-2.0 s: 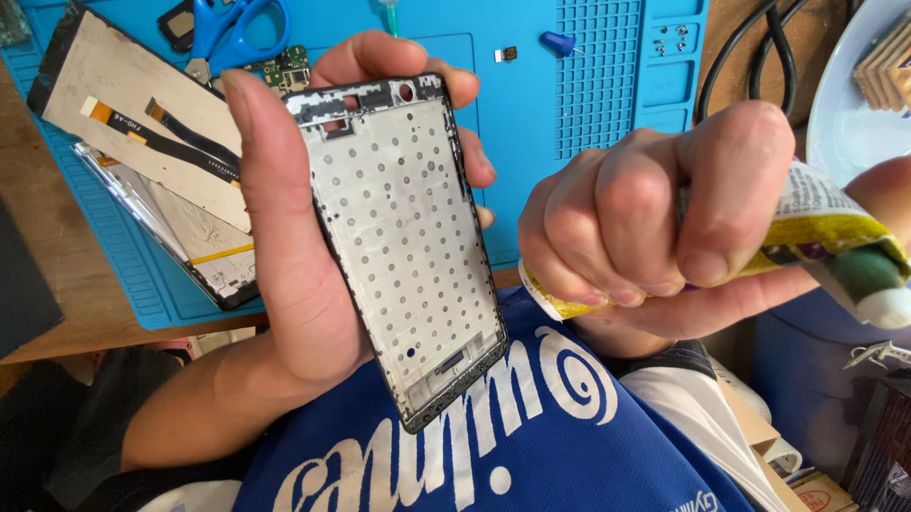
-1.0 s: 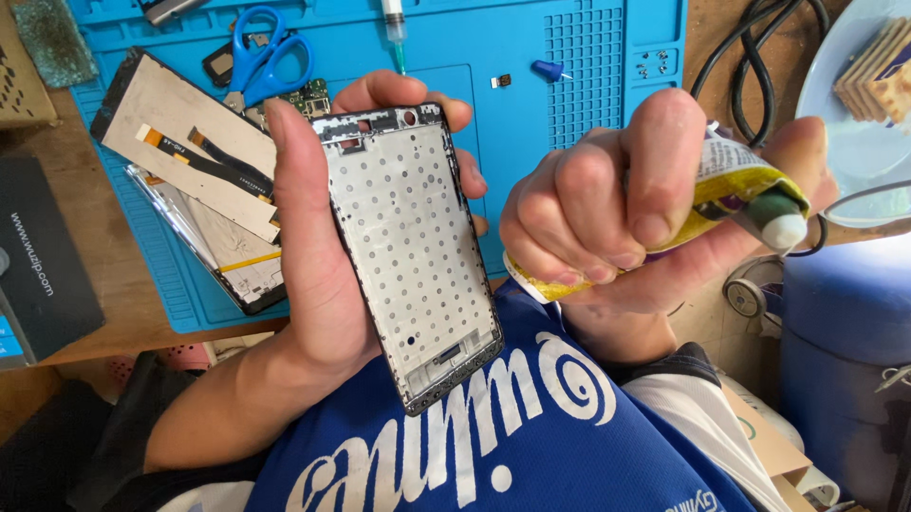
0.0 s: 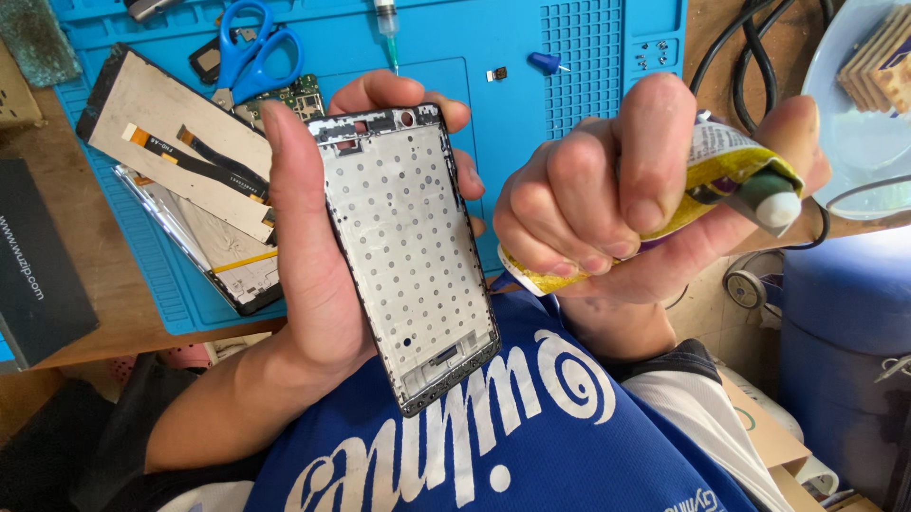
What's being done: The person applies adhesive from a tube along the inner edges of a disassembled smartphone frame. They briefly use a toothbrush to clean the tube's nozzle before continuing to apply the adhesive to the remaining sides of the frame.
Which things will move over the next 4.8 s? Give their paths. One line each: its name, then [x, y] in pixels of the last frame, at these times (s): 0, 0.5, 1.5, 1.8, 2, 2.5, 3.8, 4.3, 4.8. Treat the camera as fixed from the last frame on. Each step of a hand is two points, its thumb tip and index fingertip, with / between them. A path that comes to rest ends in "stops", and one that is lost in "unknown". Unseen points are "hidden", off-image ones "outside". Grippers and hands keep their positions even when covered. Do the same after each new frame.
smartphone frame with dotted silver plate: [403, 257] [409, 260] [415, 260] [416, 262] stops
yellow adhesive tube with toothbrush in its end: [652, 208] [651, 206] [655, 201] [650, 200] [647, 199] [645, 196] [645, 189] stops
left hand: [269, 116]/[412, 106] [281, 120]/[420, 109] [293, 120]/[431, 109] [298, 120]/[434, 115] [299, 120]/[434, 115] [303, 120]/[436, 115] [303, 123]/[438, 118] [310, 120]/[444, 121] [317, 120]/[449, 121]
right hand: [810, 112]/[646, 211] [807, 117]/[648, 207] [802, 104]/[654, 203] [798, 108]/[645, 207] [798, 108]/[645, 207] [793, 117]/[642, 199] [802, 113]/[641, 188] stops

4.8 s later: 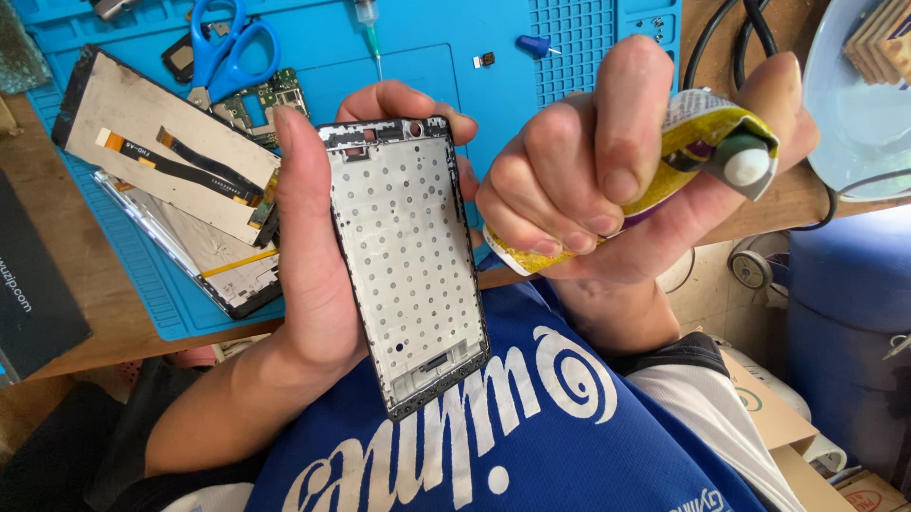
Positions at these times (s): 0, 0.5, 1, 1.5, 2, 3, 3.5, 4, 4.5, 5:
smartphone frame with dotted silver plate: [403, 265] [405, 267] [406, 269] [407, 271] [409, 274] [413, 275] [418, 275] stops
yellow adhesive tube with toothbrush in its end: [631, 182] [629, 180] [628, 178] [628, 178] [626, 174] [624, 171] [629, 165] [638, 161] stops
left hand: [279, 121]/[425, 116] [285, 121]/[428, 122] [286, 125]/[429, 125] [288, 128]/[434, 127] [295, 135]/[440, 133] [311, 134]/[446, 133] [315, 134]/[448, 138] [320, 143]/[445, 141] stops
right hand: [794, 95]/[627, 183] [797, 114]/[620, 183] [799, 110]/[618, 182] [781, 109]/[621, 180] [788, 105]/[616, 184] [787, 95]/[613, 178] [787, 95]/[619, 168] [763, 128]/[622, 160] [762, 154]/[619, 169] [750, 162]/[625, 160]

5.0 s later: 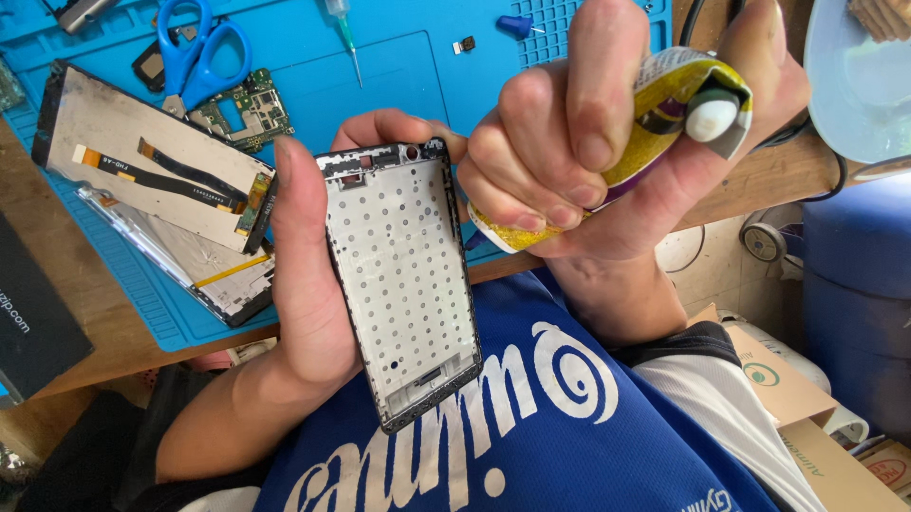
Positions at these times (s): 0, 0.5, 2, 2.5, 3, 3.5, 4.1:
smartphone frame with dotted silver plate: [400, 279] [405, 282] [410, 283] [412, 285] [406, 279] [350, 241] [447, 187]
yellow adhesive tube with toothbrush in its end: [612, 149] [614, 145] [617, 142] [619, 140] [645, 124] [756, 165] [765, 157]
left hand: [280, 151]/[417, 138] [285, 161]/[414, 139] [295, 159]/[420, 145] [304, 164]/[432, 150] [291, 148]/[424, 140] [178, 168]/[326, 112] [443, 299]/[319, 238]
right hand: [723, 149]/[599, 149] [730, 139]/[600, 140] [725, 137]/[600, 142] [724, 138]/[605, 152] [820, 63]/[638, 126] [904, 111]/[842, 143] outside/[860, 149]

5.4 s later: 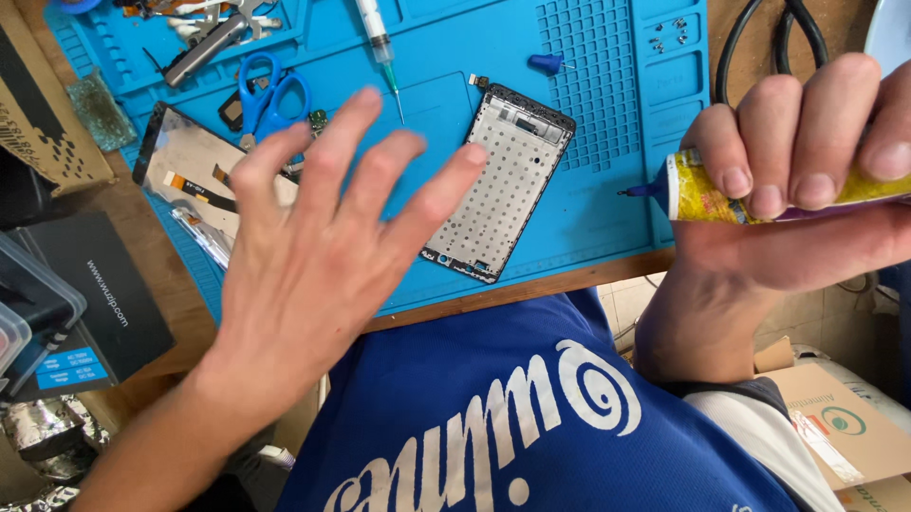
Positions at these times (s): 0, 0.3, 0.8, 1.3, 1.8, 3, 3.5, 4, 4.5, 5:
smartphone frame with dotted silver plate: [498, 185] [498, 185] [506, 187] [480, 187] [463, 202] [430, 277] [430, 285] stops
yellow adhesive tube with toothbrush in its end: [790, 185] [792, 195] [795, 204] [774, 213] [732, 204] [742, 278] [750, 288] [752, 293] [744, 296] [737, 300]
left hand: [380, 168]/[468, 143] [465, 202]/[592, 167] [449, 112]/[527, 73] [442, 225]/[452, 117] [470, 263]/[424, 183] [421, 397]/[300, 284] [404, 414]/[307, 291] [407, 400]/[305, 287] [371, 411]/[313, 295] [383, 409]/[310, 297]
right hand: outside/[867, 182] outside/[856, 180] outside/[873, 204] outside/[793, 209] [843, 199]/[754, 197] [845, 256]/[823, 294] [878, 315]/[818, 308] [889, 328]/[824, 320] [847, 325]/[817, 315] [832, 340]/[811, 326]

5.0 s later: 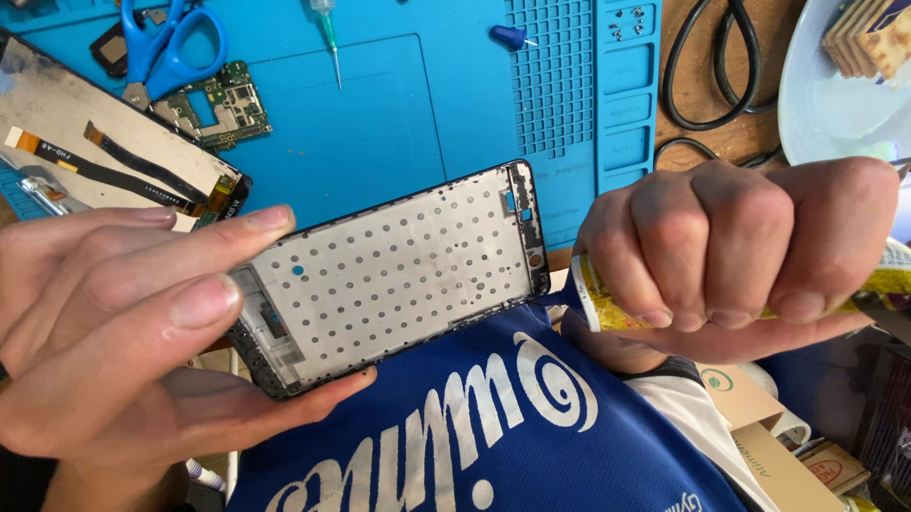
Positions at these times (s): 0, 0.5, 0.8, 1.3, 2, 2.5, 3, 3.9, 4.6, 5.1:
yellow adhesive tube with toothbrush in its end: [740, 286] [737, 287] [734, 289] [725, 290] [717, 291] [710, 294] [705, 292] [703, 296] [695, 297] [689, 300]
left hand: [331, 416]/[244, 291] [348, 414]/[234, 287] [357, 415]/[234, 295] [357, 428]/[242, 298] [379, 416]/[226, 305] [382, 406]/[221, 307] [385, 399]/[224, 304] [388, 391]/[220, 309] stops
right hand: [864, 326]/[798, 310] [847, 334]/[786, 308] [850, 346]/[777, 316] [845, 351]/[761, 314] [828, 355]/[746, 312] [826, 365]/[736, 316] [820, 359]/[726, 313] [817, 364]/[727, 314] [805, 367]/[714, 321] [796, 367]/[704, 328]

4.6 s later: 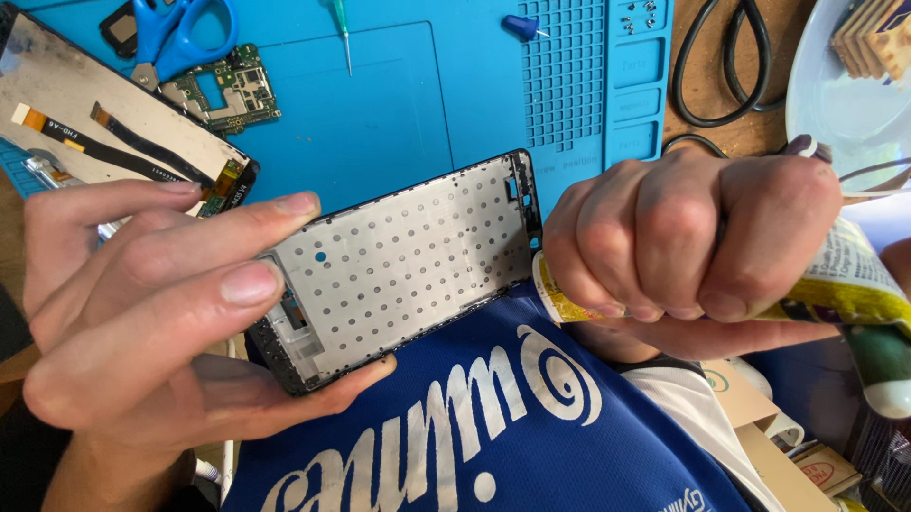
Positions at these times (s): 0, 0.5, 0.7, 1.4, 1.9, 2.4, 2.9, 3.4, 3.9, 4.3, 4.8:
yellow adhesive tube with toothbrush in its end: [719, 282] [712, 284] [713, 286] [694, 289] [685, 290] [676, 295] [667, 303] [762, 300] [720, 320] [703, 328] [700, 328]
left hand: [398, 378]/[233, 286] [401, 381]/[238, 283] [399, 384]/[252, 276] [403, 375]/[260, 266] [405, 379]/[273, 263] [407, 376]/[278, 265] [409, 375]/[282, 266] [400, 397]/[234, 299] [391, 411]/[248, 300] [399, 407]/[253, 303] [392, 407]/[261, 300]
right hand: [836, 349]/[737, 307] [826, 350]/[726, 314] [833, 360]/[727, 311] [797, 370]/[705, 321] [789, 369]/[694, 315] [759, 371]/[682, 319] [745, 387]/[670, 329] [863, 297]/[818, 319] [811, 375]/[767, 356] [760, 406]/[748, 361] [768, 409]/[743, 362]

